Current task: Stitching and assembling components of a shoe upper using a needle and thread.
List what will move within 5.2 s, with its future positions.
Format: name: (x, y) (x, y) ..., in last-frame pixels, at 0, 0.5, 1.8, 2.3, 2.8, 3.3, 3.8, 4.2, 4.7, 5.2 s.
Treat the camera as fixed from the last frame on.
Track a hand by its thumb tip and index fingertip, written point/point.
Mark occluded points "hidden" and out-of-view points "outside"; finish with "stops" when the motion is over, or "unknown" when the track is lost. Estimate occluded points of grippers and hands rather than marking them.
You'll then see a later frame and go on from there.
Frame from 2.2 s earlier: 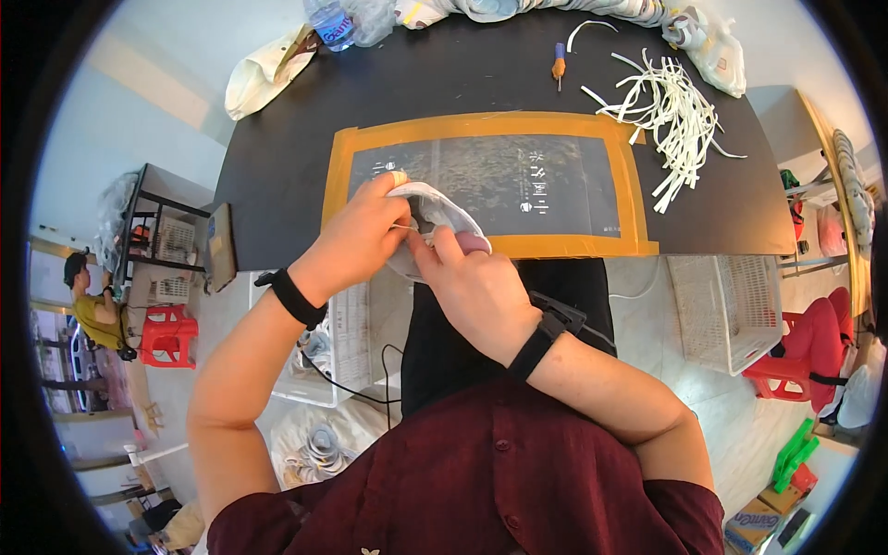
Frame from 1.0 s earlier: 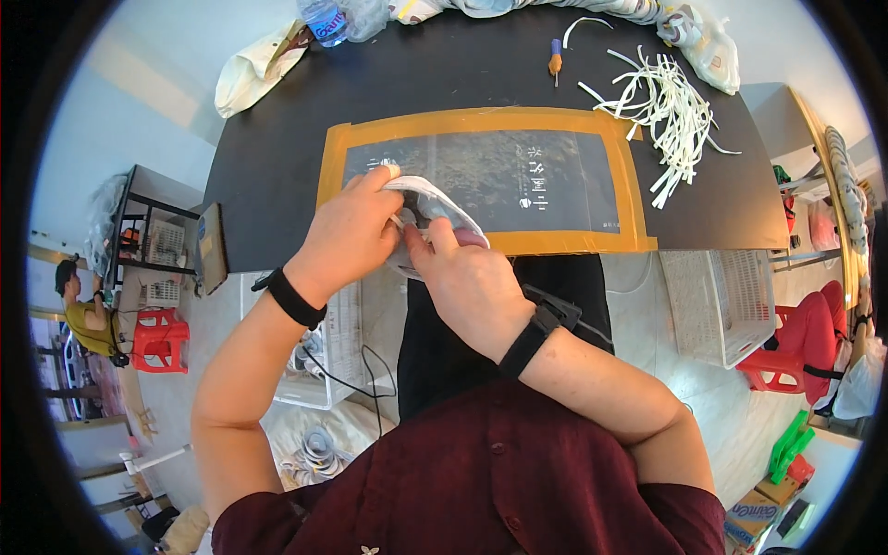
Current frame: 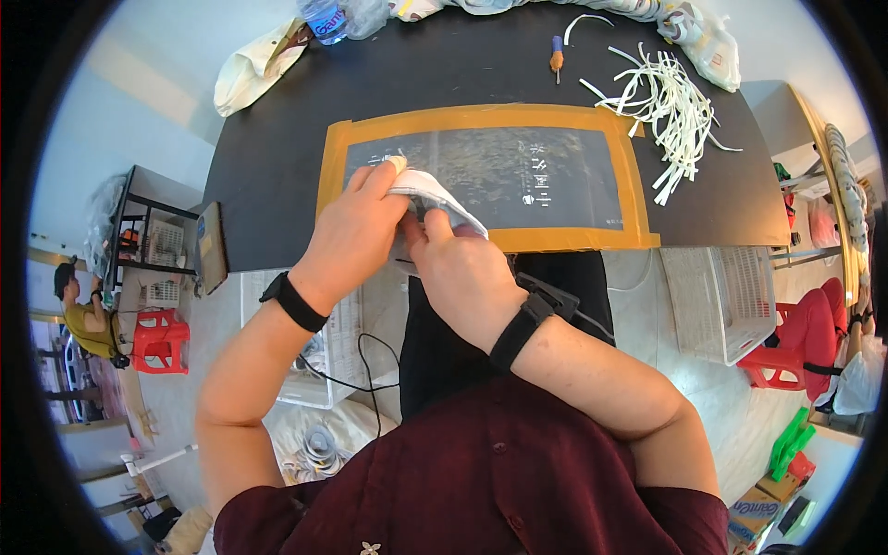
left hand: (395, 217)/(398, 209) (393, 215)/(404, 200) (404, 206)/(399, 201) (399, 211)/(400, 200) (404, 207)/(401, 198) (406, 205)/(401, 196) (400, 196)/(406, 188) (398, 201)/(406, 194) stops

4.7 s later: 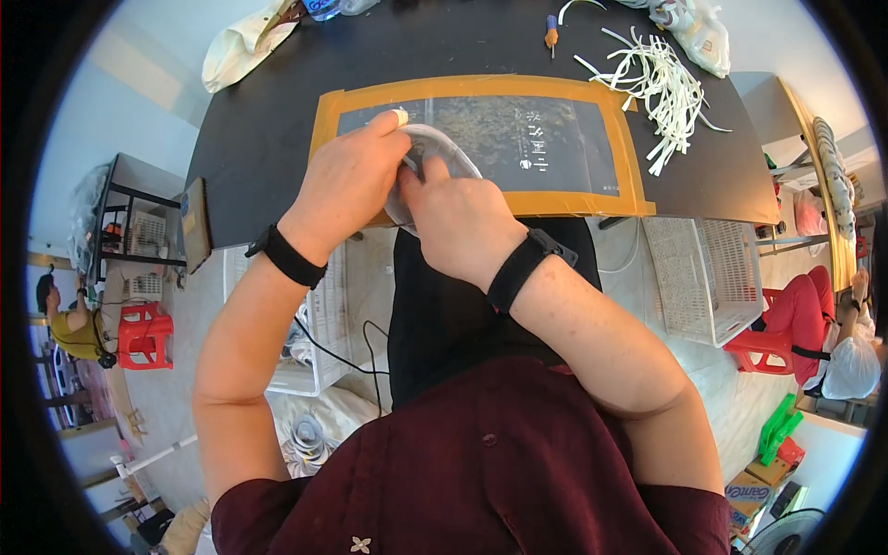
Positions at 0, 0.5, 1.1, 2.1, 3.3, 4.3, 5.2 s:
white and mauve shoe upper: (430, 160) (433, 155) (429, 308) (465, 351) (300, 334) hidden hidden
white and mauve shoe upper: (670, 12) (670, 12) (670, 12) (670, 12) (670, 12) (673, 17) (493, 123)
left hand: (395, 159)/(393, 156) (392, 165)/(395, 160) (401, 289)/(421, 274) (457, 284)/(449, 302) (304, 344)/(294, 327) (413, 330)/(414, 308) (487, 192)/(436, 108)
right hand: (431, 217)/(417, 179) (433, 214)/(416, 176) (491, 347)/(469, 232) (497, 365)/(473, 352) (459, 328)/(442, 316) (690, 28)/(692, 32) (545, 127)/(535, 126)

